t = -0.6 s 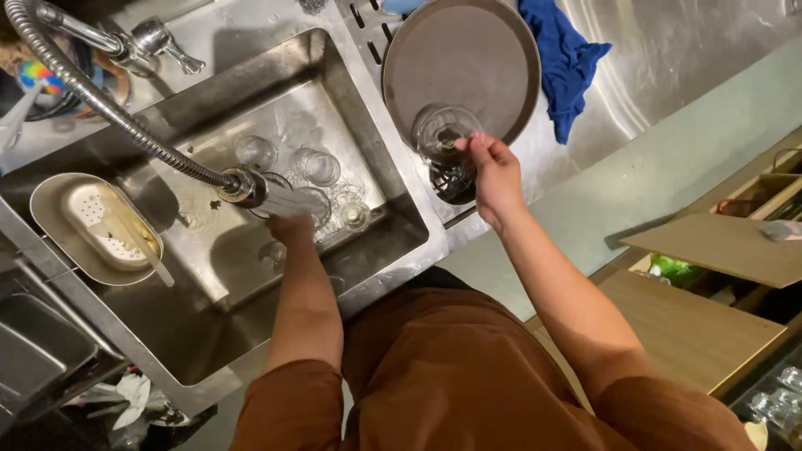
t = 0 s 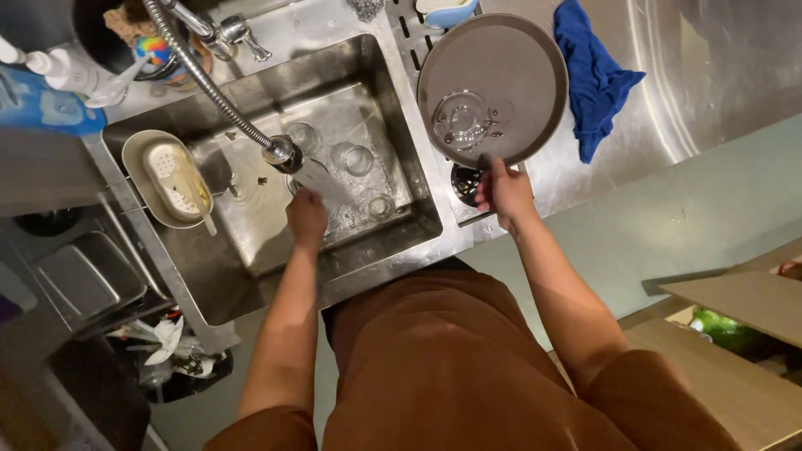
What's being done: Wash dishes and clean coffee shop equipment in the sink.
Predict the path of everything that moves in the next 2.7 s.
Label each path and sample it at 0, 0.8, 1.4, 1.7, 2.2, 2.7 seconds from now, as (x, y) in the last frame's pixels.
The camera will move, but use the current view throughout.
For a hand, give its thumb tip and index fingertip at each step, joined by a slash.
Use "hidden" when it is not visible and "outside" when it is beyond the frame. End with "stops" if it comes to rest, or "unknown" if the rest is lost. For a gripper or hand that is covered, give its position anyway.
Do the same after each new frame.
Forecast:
clear glass saucer: (318, 190) (341, 176) (339, 201) (339, 205) (341, 184) (330, 196)
left hand: (316, 195)/(315, 199) (337, 179)/(335, 172) (325, 181)/(334, 177) (329, 185)/(342, 183) (347, 198)/(327, 181) (306, 193)/(308, 186)
right hand: (497, 157)/(487, 174) (365, 189)/(372, 164) (356, 213)/(337, 193) (355, 216)/(338, 207) (347, 192)/(350, 163) (335, 191)/(327, 179)

